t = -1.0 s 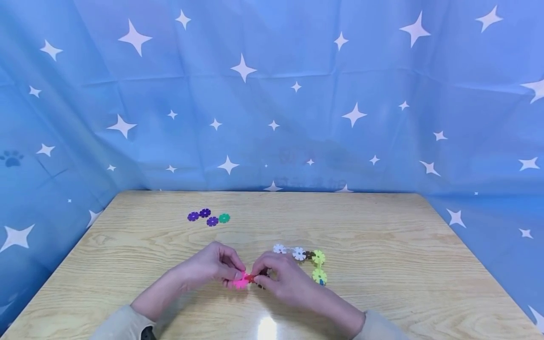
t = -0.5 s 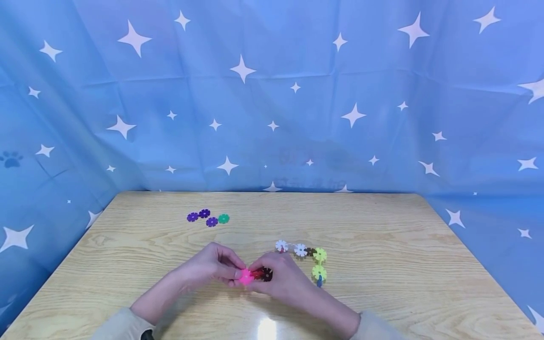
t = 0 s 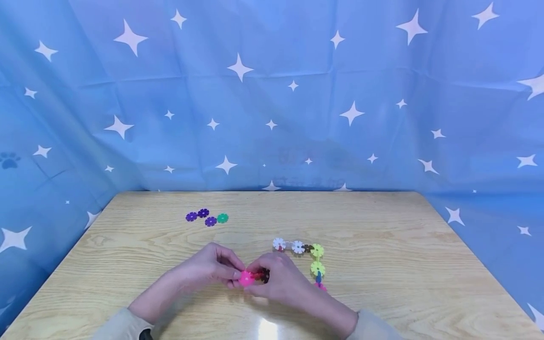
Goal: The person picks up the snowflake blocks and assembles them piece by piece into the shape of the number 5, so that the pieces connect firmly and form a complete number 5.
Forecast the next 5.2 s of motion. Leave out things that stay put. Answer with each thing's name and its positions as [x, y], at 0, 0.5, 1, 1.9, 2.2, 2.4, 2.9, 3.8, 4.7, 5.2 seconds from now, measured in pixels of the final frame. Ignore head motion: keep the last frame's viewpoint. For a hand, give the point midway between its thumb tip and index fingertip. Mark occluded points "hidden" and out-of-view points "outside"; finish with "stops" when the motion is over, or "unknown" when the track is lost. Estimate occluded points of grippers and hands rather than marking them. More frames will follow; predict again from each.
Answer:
pink snowflake block: [246, 279] [248, 283] [250, 283] [250, 284] [251, 284] [250, 283] [251, 282] [250, 285] [252, 284] [252, 289]
purple snowflake block: [210, 221] [210, 221] [212, 222] [212, 229] [214, 241] [221, 253] [234, 270] [239, 280] [242, 278] [244, 278]
left hand: [249, 274] [217, 226] [217, 220] [219, 232] [222, 239] [228, 252] [240, 269] [243, 279] [246, 278] [248, 279]

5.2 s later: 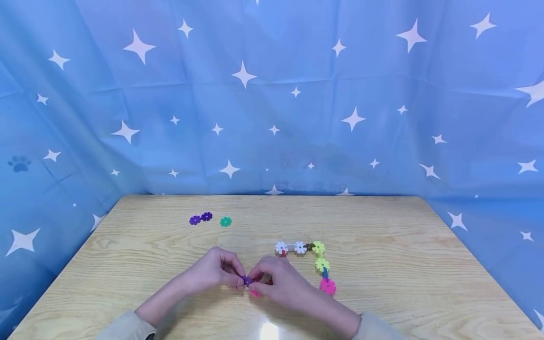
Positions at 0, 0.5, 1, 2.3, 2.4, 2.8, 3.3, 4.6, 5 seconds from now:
multicolored snowflake block assembly: [281, 248] [283, 246] [284, 244] [275, 237] stops
pink snowflake block: [255, 292] [259, 293] [261, 292] [273, 274] [273, 275] [272, 274] [272, 276] stops
purple snowflake block: [247, 280] [249, 282] [251, 283] [255, 277] [255, 278] [255, 277] [256, 280] [257, 280] [261, 279]
green snowflake block: [225, 222] [225, 222] [226, 221] [228, 258] [229, 262] [240, 277] [245, 280] [248, 281] [250, 279]
left hand: [251, 282] [227, 246] [233, 221] [236, 259] [237, 263] [246, 275] [251, 276] stops
right hand: [255, 286] [257, 287] [259, 287] [263, 279] [263, 279] [263, 280] [264, 282] [264, 282] [260, 285]

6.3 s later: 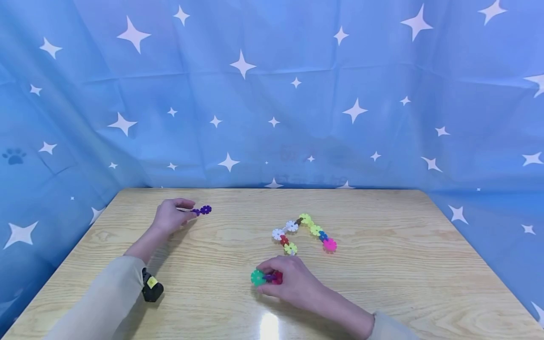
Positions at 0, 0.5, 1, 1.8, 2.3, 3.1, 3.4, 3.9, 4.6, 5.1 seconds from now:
green snowflake block: [258, 278] [258, 279] [260, 283] [259, 282] [259, 281] [258, 282] [258, 284] [257, 289] [258, 292] [263, 291]
purple snowflake block: [196, 212] [195, 212] [193, 220] [209, 233] [229, 252] [248, 274] [249, 276] [249, 281] [250, 278] [254, 280]
left hand: [201, 210] [202, 213] [202, 221] [214, 232] [232, 251] [251, 274] [252, 275] [252, 281] [253, 277] [222, 226]

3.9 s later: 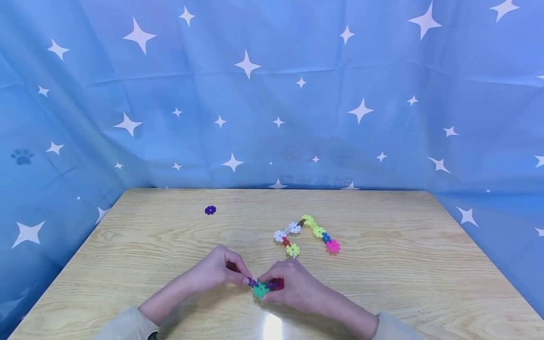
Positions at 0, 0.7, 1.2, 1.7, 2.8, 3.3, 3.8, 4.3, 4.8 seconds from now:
multicolored snowflake block assembly: [280, 236] [279, 236] [280, 232] [263, 230] [265, 234] stops
green snowflake block: [261, 291] [262, 294] [268, 293] [269, 290] [272, 290] [274, 288] [272, 288] hidden hidden
dark purple snowflake block: [210, 210] [210, 210] [210, 210] [211, 209] [211, 228] [218, 243] [238, 269] [250, 281] [255, 282]
left hand: [256, 283] [257, 279] [226, 227] [217, 210] [219, 230] [226, 242] [245, 267] [256, 279] [259, 281]
right hand: [264, 294] [261, 285] [265, 285] [268, 286] stops

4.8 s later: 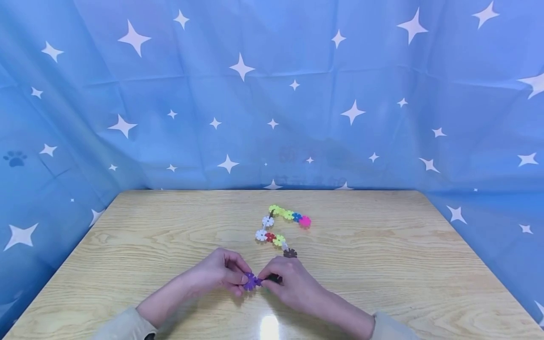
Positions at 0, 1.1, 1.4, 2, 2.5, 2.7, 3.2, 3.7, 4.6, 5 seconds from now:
purple snowflake block: hidden hidden hidden hidden [286, 282] [286, 282] [286, 283] [287, 283] [278, 275] [279, 270]
green snowflake block: hidden hidden hidden hidden [277, 291] [277, 291] [278, 290] [278, 291] [271, 283] [272, 277]
purple snowflake block: [258, 282] [255, 282] [256, 285] [262, 287] [267, 288] [267, 288] [266, 288] [267, 289] [260, 279] [261, 273]
left hand: [254, 281] [254, 281] [256, 285] [253, 280] [257, 235] [259, 226] [273, 211] [283, 211] [261, 210] [265, 207]
right hand: [266, 285] [262, 285] [263, 287] [268, 288] [284, 278] [293, 277] [294, 286] [293, 288] [284, 277] [285, 271]

